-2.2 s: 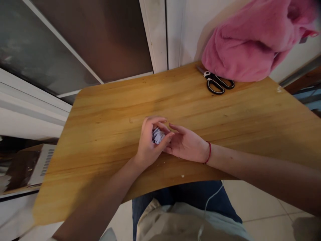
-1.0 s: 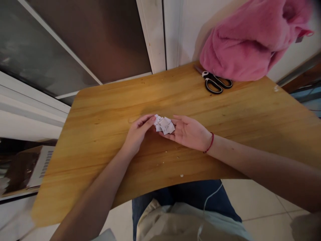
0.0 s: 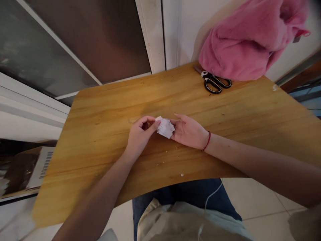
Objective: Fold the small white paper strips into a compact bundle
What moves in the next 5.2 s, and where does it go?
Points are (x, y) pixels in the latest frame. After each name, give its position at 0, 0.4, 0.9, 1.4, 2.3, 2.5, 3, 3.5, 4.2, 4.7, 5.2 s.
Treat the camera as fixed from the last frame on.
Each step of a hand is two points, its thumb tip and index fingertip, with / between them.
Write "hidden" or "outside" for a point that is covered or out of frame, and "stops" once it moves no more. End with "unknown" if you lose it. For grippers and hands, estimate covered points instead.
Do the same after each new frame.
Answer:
bunch of small white paper strips: (165, 127) (162, 124) (165, 126) (169, 119) (169, 118) (166, 123) (166, 121) (172, 110) (170, 116) (165, 129) (165, 132)
left hand: (159, 121)/(156, 122) (155, 117)/(153, 119) (160, 120)/(158, 120) (160, 123)/(156, 125) (167, 141)/(159, 136) (163, 133)/(157, 128) (151, 116)/(146, 120) (167, 155)/(165, 149) (165, 134)/(162, 131) (159, 127)/(160, 116) (170, 139)/(169, 118)
right hand: (172, 115)/(158, 116) (170, 117)/(157, 120) (171, 116)/(158, 118) (174, 111)/(161, 111) (174, 111)/(163, 111) (171, 115)/(160, 115) (174, 111)/(160, 113) (181, 103)/(169, 99) (177, 108)/(165, 106) (169, 118)/(156, 121) (168, 120)/(164, 124)

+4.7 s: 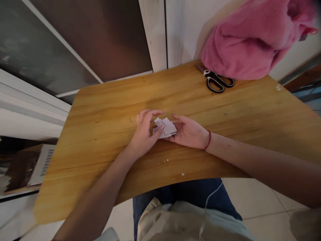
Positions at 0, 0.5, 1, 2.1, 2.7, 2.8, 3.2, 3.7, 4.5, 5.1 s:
bunch of small white paper strips: (166, 128) (166, 131) (173, 135) (169, 137) (169, 137) (168, 138) (166, 135) (162, 127) (166, 120) (166, 125)
left hand: (160, 126)/(161, 115) (171, 139)/(170, 117) (181, 147)/(179, 123) (174, 136)/(173, 132) (177, 138)/(170, 132) (175, 136)/(171, 133) (169, 137)/(170, 130) (164, 124)/(157, 124) (158, 120)/(158, 117) (161, 121)/(161, 118)
right hand: (170, 117)/(157, 120) (169, 119)/(165, 123) (169, 118)/(161, 125) (168, 118)/(171, 126) (167, 121)/(166, 128) (167, 122)/(167, 127) (168, 121)/(162, 126) (165, 133)/(163, 122) (170, 114)/(174, 115) (167, 117)/(175, 119)

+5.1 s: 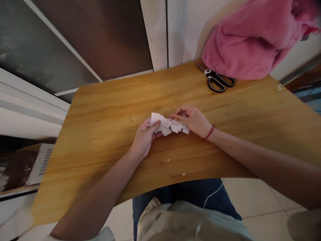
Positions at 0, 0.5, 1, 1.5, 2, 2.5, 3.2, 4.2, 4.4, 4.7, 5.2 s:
bunch of small white paper strips: (167, 125) (173, 130) (167, 127) (175, 136) (162, 120) (164, 120) (164, 122) stops
left hand: (162, 121)/(162, 118) (172, 124)/(173, 121) (167, 124)/(167, 120) (179, 135)/(178, 129) (163, 119)/(163, 112) (163, 118)/(165, 112) (160, 119)/(164, 109) (159, 121)/(163, 113) (163, 120)/(168, 115) (166, 122)/(166, 116) (162, 122)/(165, 114)
right hand: (169, 117)/(176, 119) (168, 116)/(174, 119) (176, 106)/(178, 110) (169, 124)/(164, 119) (172, 115)/(174, 117) (165, 124)/(165, 127) (165, 124)/(169, 132) (168, 119)/(178, 130) (167, 123)/(174, 129) (172, 120)/(171, 125) (168, 126)/(175, 136)

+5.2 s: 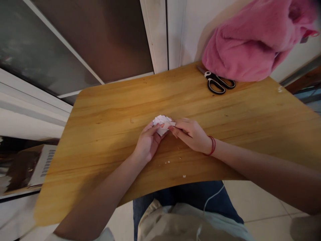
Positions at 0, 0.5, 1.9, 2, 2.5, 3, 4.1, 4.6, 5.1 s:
left hand: (162, 124)/(165, 116) (166, 128)/(167, 119) (166, 122)/(169, 112) (166, 122)/(169, 111) (160, 118)/(159, 108) (166, 122)/(166, 114) (158, 120)/(161, 115) (168, 126)/(170, 120) (161, 121)/(162, 113)
right hand: (169, 128)/(175, 138) (169, 124)/(163, 123) (166, 125)/(169, 132) (166, 125)/(170, 132) (165, 125)/(173, 132) (164, 129)/(172, 139) (168, 124)/(174, 131) (168, 125)/(172, 128) (164, 126)/(175, 135)

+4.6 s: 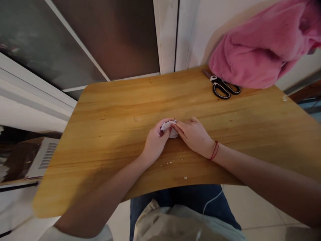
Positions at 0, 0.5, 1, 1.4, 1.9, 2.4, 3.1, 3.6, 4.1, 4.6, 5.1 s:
bunch of small white paper strips: (170, 129) (168, 122) (168, 124) (168, 124) (170, 122) (172, 126) (170, 121) (172, 125) (172, 122) (171, 126) (167, 123)
left hand: (173, 127)/(174, 121) (167, 121)/(168, 113) (171, 122)/(171, 116) (167, 119)/(170, 116) (158, 117)/(164, 114) (172, 124)/(175, 123) (157, 118)/(161, 115) (171, 123)/(174, 122) (164, 121)/(171, 121) (173, 124)/(175, 124) (163, 118)/(167, 119)
right hand: (173, 126)/(176, 129) (170, 126)/(179, 136) (169, 128)/(177, 140) (168, 128)/(177, 140) (173, 121)/(183, 138) (175, 119)/(185, 130) (179, 116)/(187, 127) (176, 119)/(186, 129) (180, 115)/(188, 127) (176, 120)/(184, 131) (173, 123)/(184, 133)

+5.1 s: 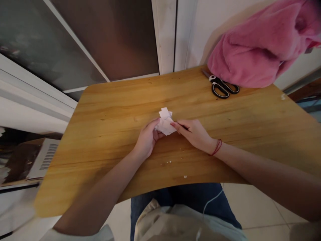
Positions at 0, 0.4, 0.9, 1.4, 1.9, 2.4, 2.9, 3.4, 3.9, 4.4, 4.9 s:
left hand: (162, 118)/(166, 119) (172, 125)/(174, 122) (166, 121)/(168, 120) (168, 121)/(169, 117) (167, 120)/(168, 115) (169, 121)/(170, 118) (155, 115)/(158, 111) (168, 120)/(171, 118) (166, 117)/(174, 117) (163, 117)/(173, 117) (160, 117)/(163, 107)
right hand: (172, 123)/(183, 133) (178, 115)/(185, 126) (187, 107)/(190, 117) (183, 111)/(186, 122) (169, 127)/(174, 137) (168, 130)/(174, 140) (170, 128)/(175, 139) (168, 127)/(180, 142) (168, 131)/(177, 143) (169, 129)/(175, 142) (170, 127)/(173, 140)

